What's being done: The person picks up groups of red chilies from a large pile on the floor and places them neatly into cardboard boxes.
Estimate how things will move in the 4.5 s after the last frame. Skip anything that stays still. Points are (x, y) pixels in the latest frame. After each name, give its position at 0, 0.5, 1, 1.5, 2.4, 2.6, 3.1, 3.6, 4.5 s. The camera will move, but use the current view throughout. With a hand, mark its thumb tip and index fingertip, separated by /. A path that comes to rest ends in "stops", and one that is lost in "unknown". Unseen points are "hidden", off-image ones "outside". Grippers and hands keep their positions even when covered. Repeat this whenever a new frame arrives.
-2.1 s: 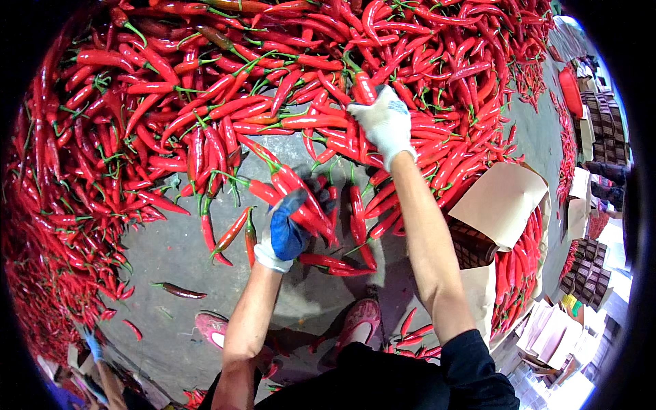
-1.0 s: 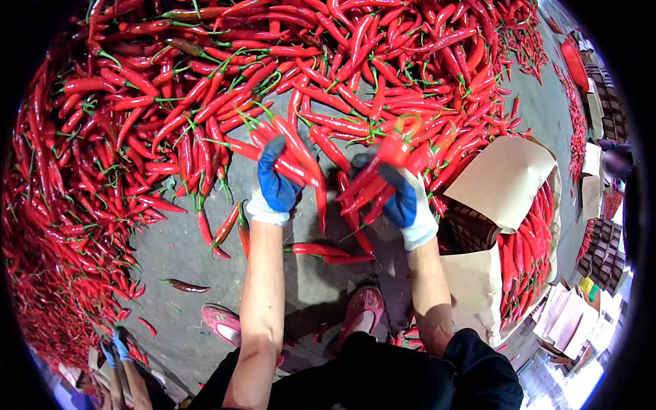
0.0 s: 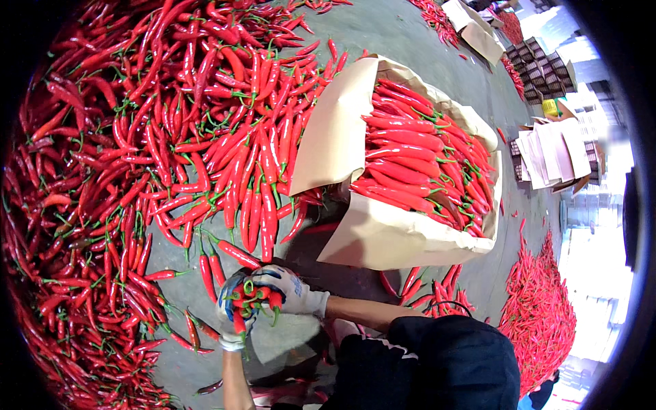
bunch of red chilies: (242, 302) (250, 279) (411, 91) (406, 96) stops
bunch of red chilies: (266, 295) (320, 257) (525, 233) (478, 144) hidden hidden hidden hidden hidden
bunch of red chilies: hidden hidden hidden hidden hidden hidden hidden (154, 221) (211, 271)
bunch of red chilies: hidden hidden hidden hidden hidden hidden hidden (239, 168) (233, 232)
left hand: (256, 299)/(245, 282) (290, 283)/(279, 248) (393, 96)/(410, 68) (380, 53)/(378, 47) (411, 134)/(391, 91) (425, 141)/(405, 100) (203, 186)/(211, 168) (153, 215)/(150, 203) (221, 269)/(201, 264)
right hand: (265, 308)/(251, 279) (297, 280)/(310, 237) (511, 241)/(495, 229) (476, 165)/(484, 139) (398, 108)/(394, 85) (402, 112)/(391, 88) (276, 197)/(267, 180) (231, 176)/(253, 139) (236, 247)/(243, 224)

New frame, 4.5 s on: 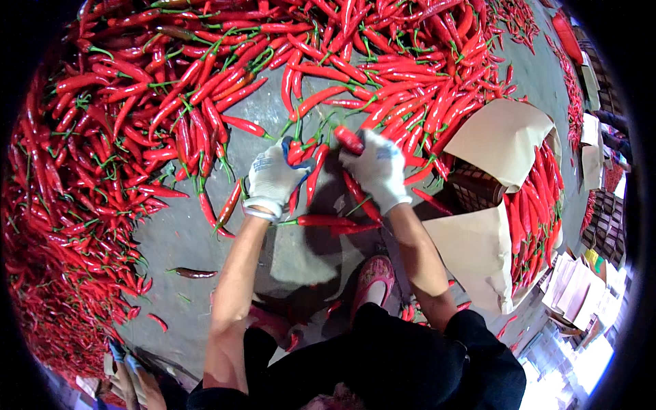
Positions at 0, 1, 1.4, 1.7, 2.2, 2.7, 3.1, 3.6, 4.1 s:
bunch of red chilies: (297, 159) (220, 178) (282, 238) (282, 216) (330, 205) (334, 219) (327, 224) (368, 239) (515, 289)
bunch of red chilies: (351, 140) (340, 203) (335, 244) (368, 253) (397, 257) (358, 225) (350, 232) (442, 266) (534, 283)
left hand: (312, 164)/(289, 145) (239, 180)/(231, 164) (297, 241)/(290, 233) (299, 222)/(291, 209) (340, 211)/(354, 197) (343, 224)/(342, 217) (340, 230)/(334, 216) (384, 249)/(388, 225) (516, 291)/(514, 293)
right hand: (343, 155)/(364, 141) (332, 219)/(340, 185) (345, 253)/(346, 228) (359, 268)/(362, 238) (391, 272)/(384, 243) (343, 236)/(342, 222) (339, 245)/(350, 209) (421, 285)/(463, 238) (526, 298)/(539, 271)

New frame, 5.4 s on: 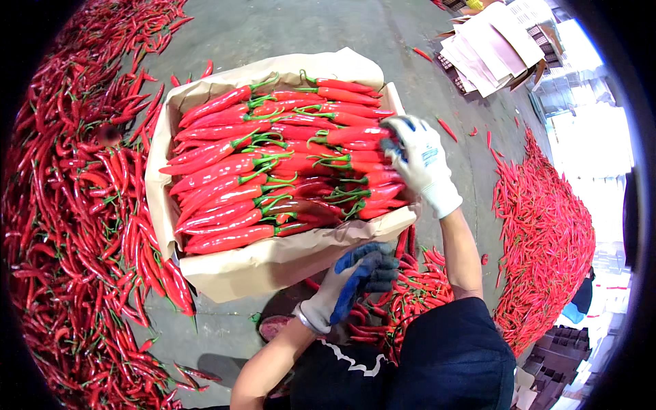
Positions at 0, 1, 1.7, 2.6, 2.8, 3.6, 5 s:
bunch of red chilies: hidden hidden hidden (203, 334) (176, 338) (172, 367) (168, 366)
bunch of red chilies: hidden hidden hidden (172, 289) (170, 281) (153, 310) (189, 291)
left hand: (376, 253)/(389, 248) (341, 310)/(346, 289) (171, 276)/(152, 270) (206, 340)/(200, 327) (185, 341)/(168, 330) (169, 362)/(162, 356) (162, 364)/(157, 354)
right hand: (391, 145)/(390, 123) (358, 161)/(351, 132) (189, 293)/(183, 262) (180, 284)/(165, 281) (178, 280)/(163, 271) (158, 303)/(141, 304) (189, 300)/(183, 287)

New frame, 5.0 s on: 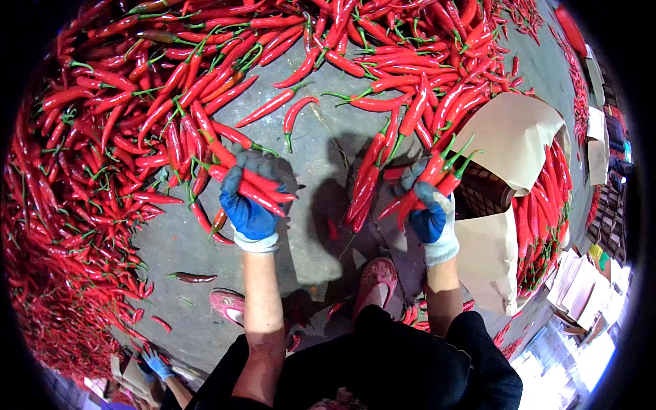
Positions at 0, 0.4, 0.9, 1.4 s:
bunch of red chilies: (244, 179) (256, 173) (353, 151) (336, 191)
bunch of red chilies: (428, 184) (380, 197) (398, 222) (387, 224)
left hand: (242, 170)/(249, 151) (277, 172)/(265, 158) (366, 168)/(349, 149) (345, 212)/(336, 189)
right hand: (420, 189)/(417, 168) (366, 204)/(390, 179) (397, 222)/(399, 208) (381, 229)/(381, 218)

